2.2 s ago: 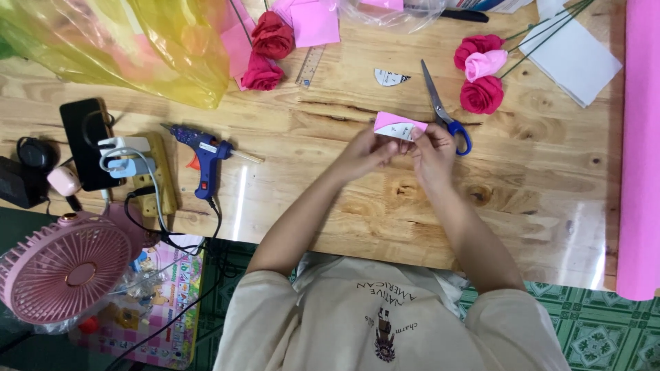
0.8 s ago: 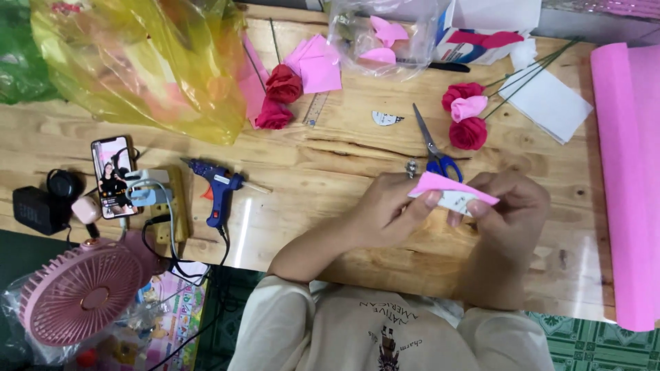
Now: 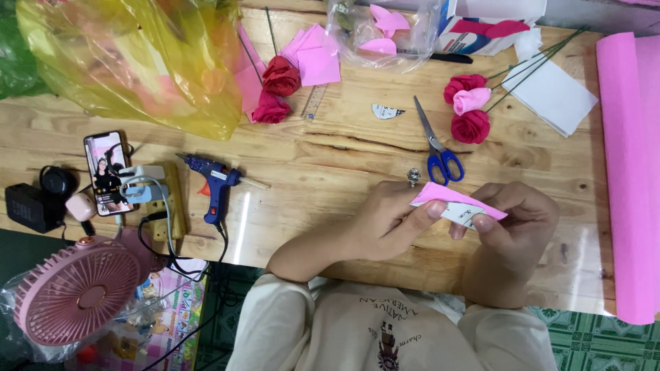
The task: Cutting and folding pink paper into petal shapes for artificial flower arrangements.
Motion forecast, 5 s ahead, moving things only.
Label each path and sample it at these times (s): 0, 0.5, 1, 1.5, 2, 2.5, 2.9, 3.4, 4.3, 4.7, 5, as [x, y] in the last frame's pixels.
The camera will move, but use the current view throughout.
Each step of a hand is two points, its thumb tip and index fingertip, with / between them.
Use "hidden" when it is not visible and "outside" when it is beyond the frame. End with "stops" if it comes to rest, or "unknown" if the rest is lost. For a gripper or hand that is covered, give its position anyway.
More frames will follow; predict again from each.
left hand: [436, 207]/[448, 216] [440, 219]/[453, 221] [440, 223]/[458, 215] [438, 213]/[447, 209] [438, 209]/[418, 214] [441, 211]/[409, 229] [439, 209]/[451, 224] [442, 211]/[456, 225] [446, 223]/[451, 238] [448, 219]/[413, 221] [438, 213]/[415, 226]
right hand: [475, 218]/[487, 220] [480, 226]/[492, 228] [479, 231]/[491, 232] [476, 224]/[486, 224] [474, 222]/[486, 223] [474, 221]/[489, 222] [482, 219]/[494, 219] [481, 219]/[493, 219] [468, 236]/[473, 224] [458, 230]/[479, 232] [462, 230]/[483, 234]

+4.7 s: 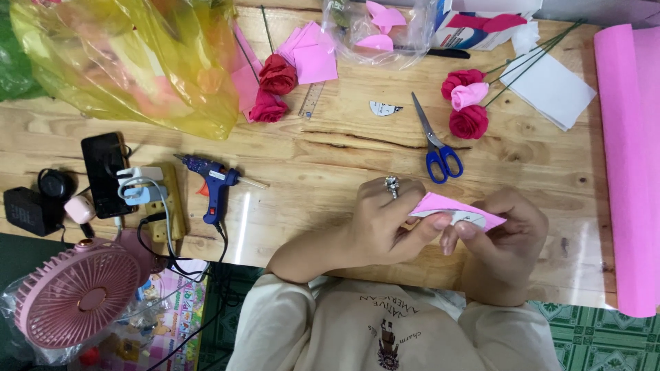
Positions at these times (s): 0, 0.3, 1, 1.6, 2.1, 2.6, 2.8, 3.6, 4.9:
folded pink paper with white petal template: [454, 211] [457, 211] [461, 207] [462, 210] [462, 208] [448, 205] [444, 202] [439, 203] [442, 212]
left hand: [445, 216]/[411, 219] [435, 211]/[412, 223] [437, 209]/[405, 222] [435, 209]/[402, 227] [437, 208]/[407, 226] [461, 222]/[453, 239] [455, 208]/[446, 239] [449, 202]/[429, 232] [423, 204]/[429, 220]
right hand: [456, 227]/[477, 229] [460, 227]/[482, 230] [465, 224]/[485, 228] [464, 227]/[484, 231] [465, 227]/[485, 228] [449, 223]/[462, 225] [447, 218]/[461, 222] [474, 207]/[452, 207] [469, 217]/[450, 210]

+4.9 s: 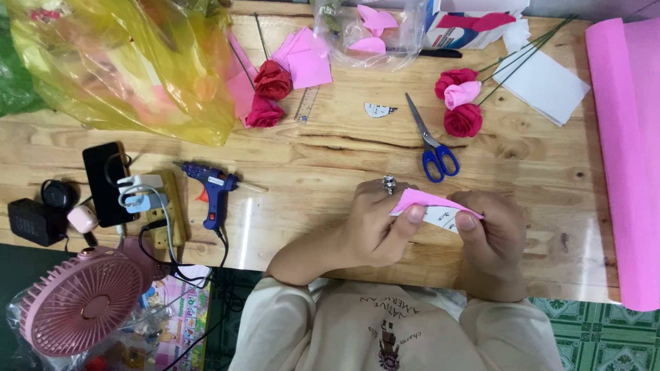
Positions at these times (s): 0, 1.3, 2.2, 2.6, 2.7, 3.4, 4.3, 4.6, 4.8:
left hand: [414, 202]/[421, 218] [431, 205]/[415, 226] [429, 203]/[431, 216] [424, 200]/[424, 217] [428, 197]/[424, 220] [434, 210]/[415, 237] [434, 209]/[413, 238] [435, 210]/[417, 240] [437, 208]/[428, 236]
right hand: [462, 214]/[444, 207] [486, 213]/[459, 210] [488, 214]/[458, 204] [466, 213]/[452, 213] [459, 213]/[450, 208] [471, 215]/[441, 213] [467, 223]/[441, 206] [459, 221]/[441, 213] [457, 217]/[444, 220]

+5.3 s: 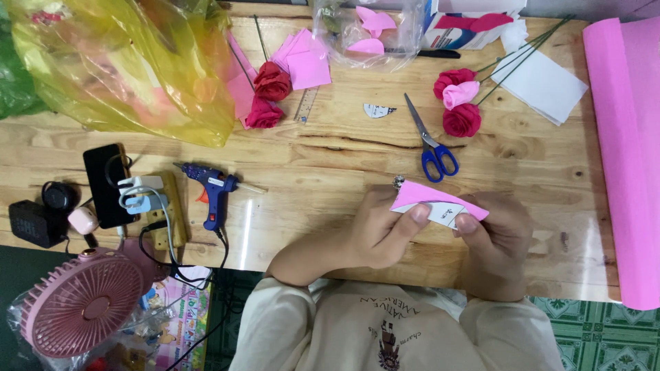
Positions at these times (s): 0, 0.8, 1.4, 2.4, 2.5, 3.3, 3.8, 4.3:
folded pink paper with white petal template: [437, 204] [439, 209] [443, 212] [444, 219] [443, 218] [442, 217] [438, 215] [437, 225]
left hand: [426, 200]/[412, 235] [423, 207]/[416, 236] [430, 211]/[424, 239] [436, 220]/[417, 243] [435, 218]/[419, 239] [432, 220]/[420, 240] [437, 222]/[427, 244] [442, 229]/[443, 237]
right hand: [463, 213]/[452, 225] [454, 220]/[458, 235] [462, 221]/[464, 238] [467, 225]/[469, 243] [464, 226]/[471, 244] [459, 224]/[466, 243] [457, 223]/[465, 243] [480, 227]/[452, 230]

